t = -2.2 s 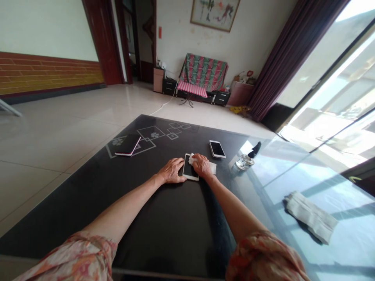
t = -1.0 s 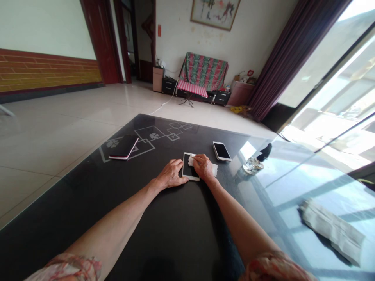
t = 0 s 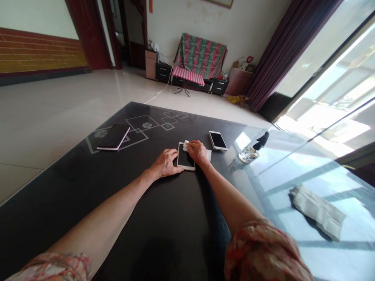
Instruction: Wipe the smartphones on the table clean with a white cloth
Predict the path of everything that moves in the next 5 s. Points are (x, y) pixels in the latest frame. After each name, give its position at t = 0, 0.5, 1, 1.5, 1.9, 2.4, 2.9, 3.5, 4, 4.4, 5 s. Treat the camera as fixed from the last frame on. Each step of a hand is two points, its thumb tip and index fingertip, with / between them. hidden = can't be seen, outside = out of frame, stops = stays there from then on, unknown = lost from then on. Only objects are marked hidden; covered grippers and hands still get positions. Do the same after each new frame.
white smartphone: (186, 157) (186, 155) (185, 154) (185, 152) (185, 151) (185, 151) (185, 152) (185, 153) (188, 153) (182, 151) (183, 151)
white wiping cloth: (200, 152) (200, 155) (200, 163) (199, 162) (199, 162) (198, 161) (202, 164) (201, 161) (205, 160) (198, 163) (201, 160)
left hand: (183, 169)/(182, 157) (182, 167)/(181, 156) (182, 167)/(181, 157) (181, 165)/(182, 157) (180, 166)/(181, 157) (175, 164)/(181, 158) (175, 164)/(181, 159) (177, 164)/(181, 159) (184, 168)/(182, 159) (172, 160)/(178, 149) (185, 165)/(177, 150)
right hand: (189, 146)/(186, 145) (188, 149)/(184, 148) (186, 159)/(181, 158) (187, 159)/(182, 156) (184, 159)/(180, 156) (183, 159)/(180, 157) (187, 159)/(185, 159) (188, 157)/(183, 154) (195, 154)/(190, 152) (188, 158)/(182, 156) (189, 154)/(184, 153)

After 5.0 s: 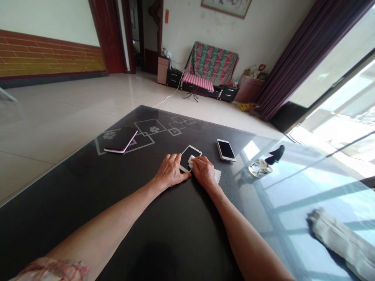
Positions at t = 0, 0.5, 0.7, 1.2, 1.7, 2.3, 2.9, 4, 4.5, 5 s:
white wiping cloth: (207, 170) (213, 171) (214, 172) (212, 169) (202, 166) (215, 167) (207, 163) (217, 167) (203, 166) (215, 171)
left hand: (190, 174)/(183, 157) (179, 171)/(185, 155) (177, 171)/(184, 156) (185, 173)/(182, 162) (184, 175)/(181, 162) (184, 175)/(181, 161) (184, 175)/(181, 160) (184, 172)/(181, 158) (182, 171)/(180, 158) (181, 170)/(180, 158)
right hand: (195, 163)/(190, 161) (203, 162)/(199, 160) (203, 163)/(198, 162) (199, 163)/(197, 160) (191, 166)/(184, 161) (202, 163)/(199, 158) (199, 165)/(192, 159) (206, 161)/(202, 160) (190, 167)/(185, 164) (199, 166)/(198, 167)

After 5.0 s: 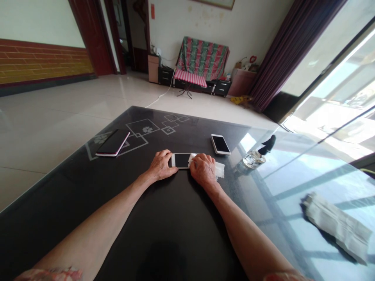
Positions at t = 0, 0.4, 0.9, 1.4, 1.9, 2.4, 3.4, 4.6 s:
white wiping cloth: (209, 166) (202, 167) (195, 167) (202, 164) (212, 165) (212, 164) (220, 165) (221, 165)
right hand: (193, 162)/(192, 163) (186, 164)/(185, 167) (178, 169)/(176, 167) (187, 168)/(184, 168) (198, 164)/(197, 166) (199, 167)/(197, 166) (206, 163)/(202, 163) (205, 161)/(202, 161)

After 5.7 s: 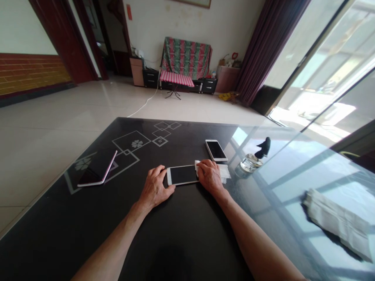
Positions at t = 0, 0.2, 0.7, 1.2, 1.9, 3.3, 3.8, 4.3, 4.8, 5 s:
white smartphone: (183, 175) (183, 175) (186, 174) (186, 174) (181, 175) (192, 174) (191, 175) (191, 175) (188, 171) (188, 171)
white wiping cloth: (214, 171) (210, 169) (212, 171) (212, 171) (199, 169) (192, 169) (193, 171) (193, 175) (194, 178) (194, 177)
left hand: (172, 184)/(170, 172) (172, 184)/(170, 172) (174, 184)/(172, 172) (174, 183)/(174, 171) (174, 182)/(174, 173) (174, 183)/(172, 174) (174, 184)/(171, 174) (168, 184)/(171, 173) (163, 180)/(171, 172) (163, 180)/(171, 172)
right hand: (200, 167)/(196, 167) (194, 168)/(189, 167) (196, 168)/(192, 167) (196, 169)/(192, 168) (184, 171)/(179, 168) (178, 173)/(172, 170) (179, 174)/(173, 172) (179, 178)/(172, 175) (178, 184)/(170, 181) (178, 184)/(171, 181)

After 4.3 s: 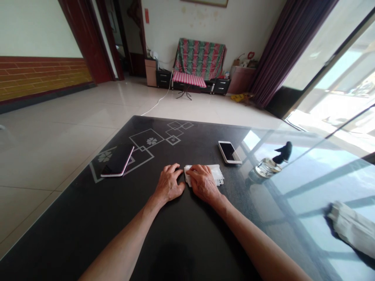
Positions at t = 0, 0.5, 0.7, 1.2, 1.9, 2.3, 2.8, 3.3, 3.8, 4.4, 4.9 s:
white wiping cloth: (206, 175) (208, 178) (208, 178) (209, 178) (211, 176) (217, 178) (222, 177) (222, 176) (215, 177) (222, 176) (211, 175)
right hand: (192, 177)/(185, 174) (191, 183)/(183, 179) (192, 183)/(184, 179) (193, 185)/(188, 185) (191, 182)/(185, 181) (200, 187)/(193, 185) (205, 185)/(199, 183) (204, 184)/(199, 182) (196, 182)/(191, 181) (204, 177)/(198, 176) (193, 183)/(188, 181)

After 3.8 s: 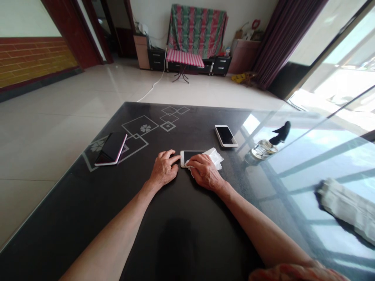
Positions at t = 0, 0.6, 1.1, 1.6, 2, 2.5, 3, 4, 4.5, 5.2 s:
white wiping cloth: (210, 160) (217, 159) (206, 159) (217, 162) (219, 163) (231, 163) (237, 159) (236, 157) (240, 162) (233, 160)
right hand: (191, 166)/(186, 165) (199, 161)/(193, 161) (188, 167)/(183, 166) (195, 167)/(190, 166) (198, 167)/(193, 166) (209, 165)/(206, 164) (215, 156)/(211, 156) (215, 153)/(211, 152) (218, 156)/(214, 157) (212, 158)/(207, 158)

